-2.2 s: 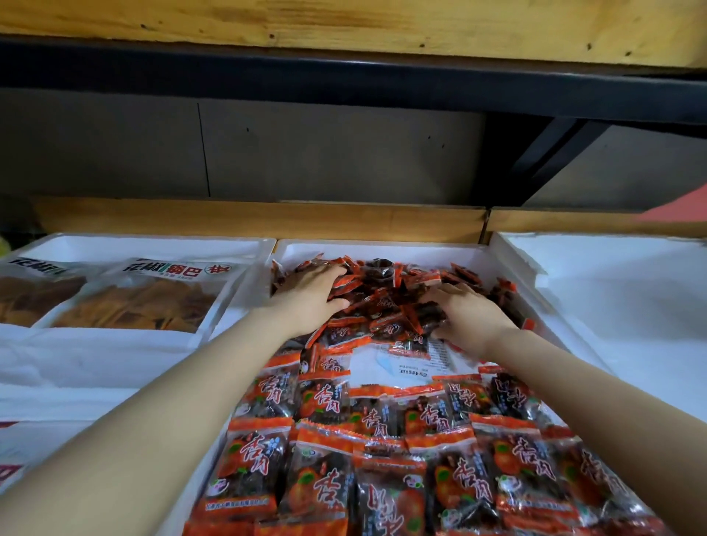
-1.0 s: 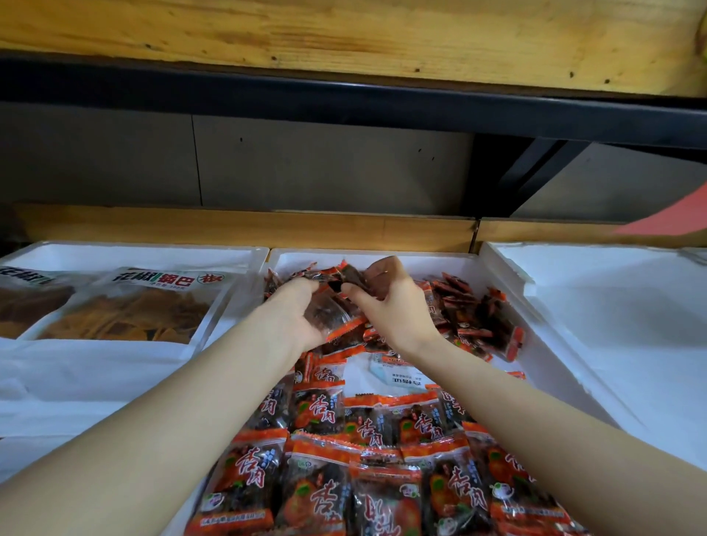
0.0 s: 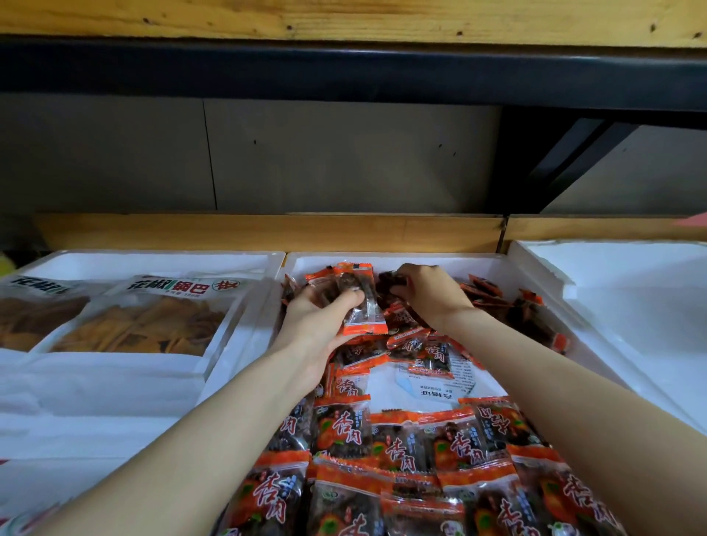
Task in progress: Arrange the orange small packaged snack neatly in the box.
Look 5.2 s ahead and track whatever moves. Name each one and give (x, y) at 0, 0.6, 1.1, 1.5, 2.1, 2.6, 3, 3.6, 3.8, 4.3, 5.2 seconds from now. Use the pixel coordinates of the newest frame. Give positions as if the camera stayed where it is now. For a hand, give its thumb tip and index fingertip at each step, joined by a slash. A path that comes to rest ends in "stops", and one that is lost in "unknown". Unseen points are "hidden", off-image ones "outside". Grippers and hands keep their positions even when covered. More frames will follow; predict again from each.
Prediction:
first bunch of orange snack packets: (348, 296) (328, 286) (341, 290) (340, 288) (334, 291) (321, 330) (320, 339) (321, 338) (326, 343) (349, 354) (366, 356)
orange-edged snack packet: (431, 356) (431, 356) (431, 356) (422, 356) (405, 396) (398, 429) stops
orange-edged snack packet: hidden hidden hidden hidden hidden hidden (374, 348) (461, 424) (459, 425) stops
left hand: (364, 291)/(355, 282) (366, 277)/(360, 276) (366, 278)/(343, 269) (367, 277)/(343, 266) (365, 275)/(335, 258) (364, 312)/(330, 286) (383, 339)/(346, 304) (377, 340)/(333, 304) (382, 346)/(342, 310) (422, 358)/(367, 324) (401, 369)/(383, 335)
right hand: (397, 283)/(398, 276) (370, 317)/(348, 276) (387, 333)/(393, 307) (388, 332)/(402, 317) (401, 381)/(406, 376) (390, 404)/(401, 418) (415, 305)/(390, 327) (464, 403)/(497, 425) (456, 406)/(468, 388) (420, 381)/(434, 331) (410, 384)/(406, 386)

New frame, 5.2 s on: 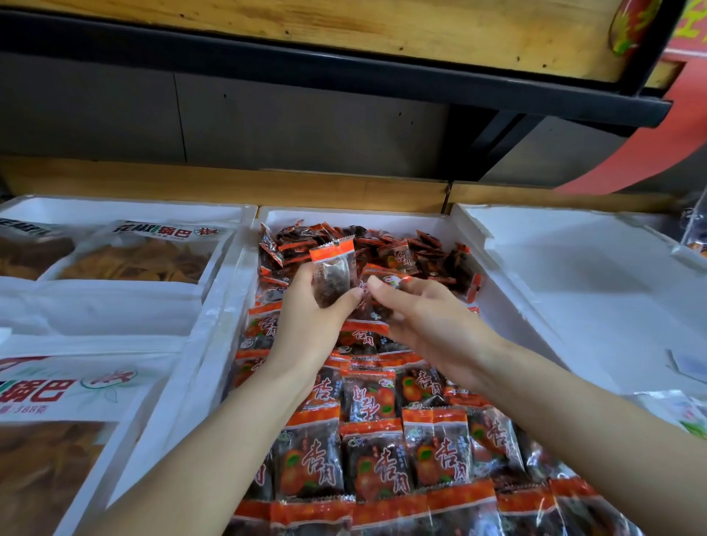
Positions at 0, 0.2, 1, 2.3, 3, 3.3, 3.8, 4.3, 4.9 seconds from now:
first bunch of orange snack packets: (334, 272) (343, 277) (361, 285) (480, 285) (471, 329) (471, 329) (471, 329) (471, 329) hidden
orange-edged snack packet: (383, 287) (406, 287) (433, 325) (433, 325) (433, 325) (433, 325) (433, 325) (433, 325) hidden
second bunch of orange snack packets: hidden hidden hidden hidden hidden hidden (367, 273) (362, 245) (258, 250)
left hand: (358, 284)/(345, 263) (351, 284)/(335, 258) (365, 301)/(364, 279) (444, 296)/(431, 277) (440, 311)/(425, 287) (384, 296)/(372, 270) (369, 281)/(362, 274) (346, 233)/(348, 228) (269, 237)/(278, 229)
right hand: (363, 290)/(360, 297) (400, 289)/(400, 288) (421, 288)/(423, 288) (472, 270)/(482, 281) (451, 288)/(444, 276) (416, 296)/(428, 266) (440, 251)/(448, 257) (398, 220)/(402, 224) (309, 254)/(304, 227)

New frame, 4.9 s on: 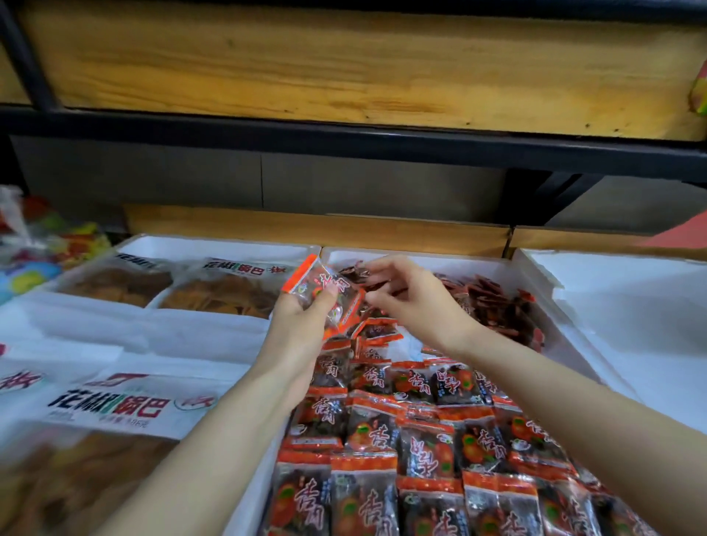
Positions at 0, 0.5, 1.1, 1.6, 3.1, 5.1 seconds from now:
second bunch of orange snack packets: (325, 294) (309, 291) (326, 313) (314, 298) (306, 295) (322, 326)
left hand: (336, 283)/(344, 275) (318, 286)/(312, 283) (309, 298)/(326, 296) (323, 276)/(320, 284) (314, 276)/(309, 285) (343, 304)/(345, 314)
right hand: (370, 299)/(366, 273) (386, 330)/(401, 328) (361, 283)/(362, 273) (374, 316)/(373, 316) (372, 323)/(374, 316) (398, 328)/(384, 322)

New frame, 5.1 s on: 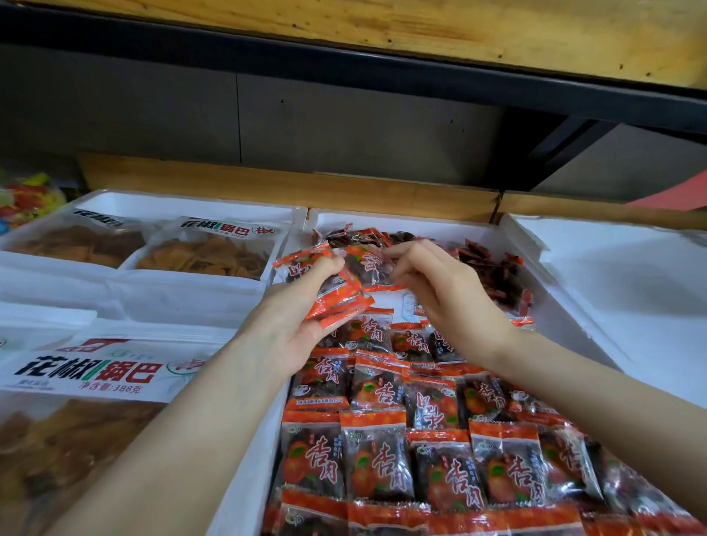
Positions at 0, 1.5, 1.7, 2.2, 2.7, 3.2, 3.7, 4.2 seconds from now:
second bunch of orange snack packets: (324, 285) (343, 293) (346, 295) (351, 302) (371, 319) (360, 307) (356, 291) (365, 292)
orange-edged snack packet: (370, 267) (421, 330) (416, 336) (419, 342) stops
orange-edged snack packet: hidden hidden hidden hidden (377, 270) (406, 289) (413, 301) (450, 326)
left hand: (348, 261)/(347, 273) (372, 265)/(362, 275) (378, 264)/(361, 274) (376, 262)/(380, 277) (401, 295)/(393, 289) (415, 292)/(381, 275) (384, 278)/(362, 263) (386, 281)/(359, 261)
right hand: (403, 286)/(391, 280) (406, 304)/(419, 322) (400, 306)/(404, 313) (387, 243)/(369, 258) (409, 252)/(405, 279) (396, 278)/(402, 280) (420, 305)/(421, 290) (444, 309)/(458, 313)

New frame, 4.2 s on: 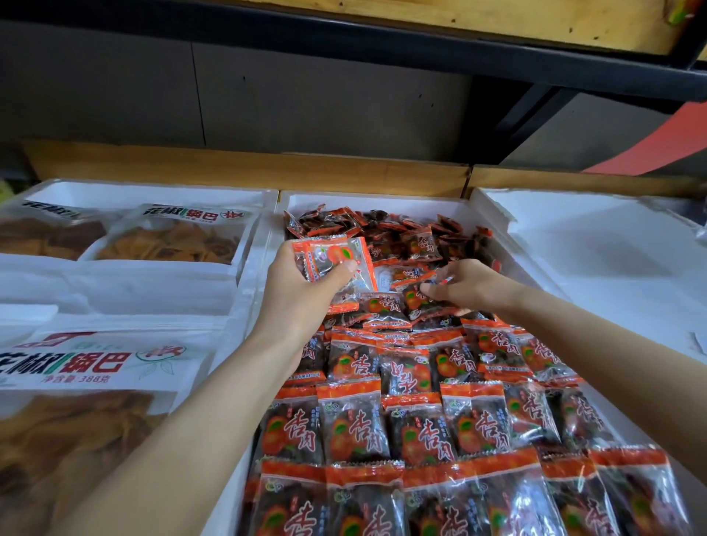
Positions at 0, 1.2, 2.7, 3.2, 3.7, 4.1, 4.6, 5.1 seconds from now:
second bunch of orange snack packets: (336, 269) (438, 345) outside outside (674, 509) (676, 520) outside hidden
left hand: (356, 256)/(328, 237) (459, 319)/(407, 271) (622, 462)/(611, 434) outside outside/(607, 437) outside/(618, 441) (579, 423)/(574, 363) (394, 261)/(394, 234)
right hand: (416, 282)/(430, 286) (566, 291)/(565, 311) outside/(698, 462) outside (646, 448)/(627, 438) (644, 464)/(612, 422) (567, 326)/(546, 301) (452, 258)/(449, 223)

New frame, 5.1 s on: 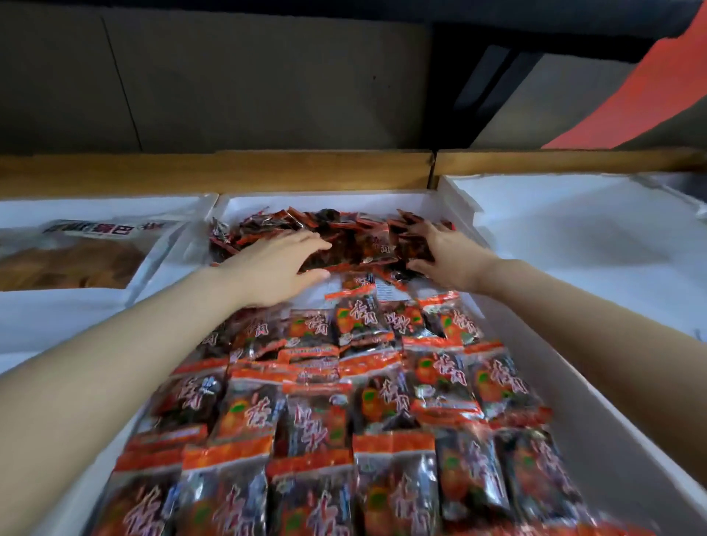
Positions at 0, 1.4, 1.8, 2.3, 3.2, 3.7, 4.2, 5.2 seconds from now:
third bunch of orange snack packets: hidden (248, 205) (166, 242) (169, 254) (184, 277) (169, 254) (206, 273) (177, 274)
orange-edged snack packet: hidden hidden hidden hidden (211, 253) (235, 234) (242, 223) (229, 250)
left hand: (330, 269)/(335, 236) (264, 201)/(276, 194) (183, 235)/(185, 221) (181, 245)/(178, 233) (181, 233)/(207, 245) (205, 257)/(207, 239) (212, 264)/(200, 254) (200, 263)/(180, 257)
right hand: (405, 260)/(402, 219) (246, 224)/(247, 172) (268, 277)/(277, 284) (249, 300)/(261, 299) (230, 240)/(248, 217) (265, 224)/(271, 207) (250, 217)/(267, 198) (229, 264)/(241, 257)

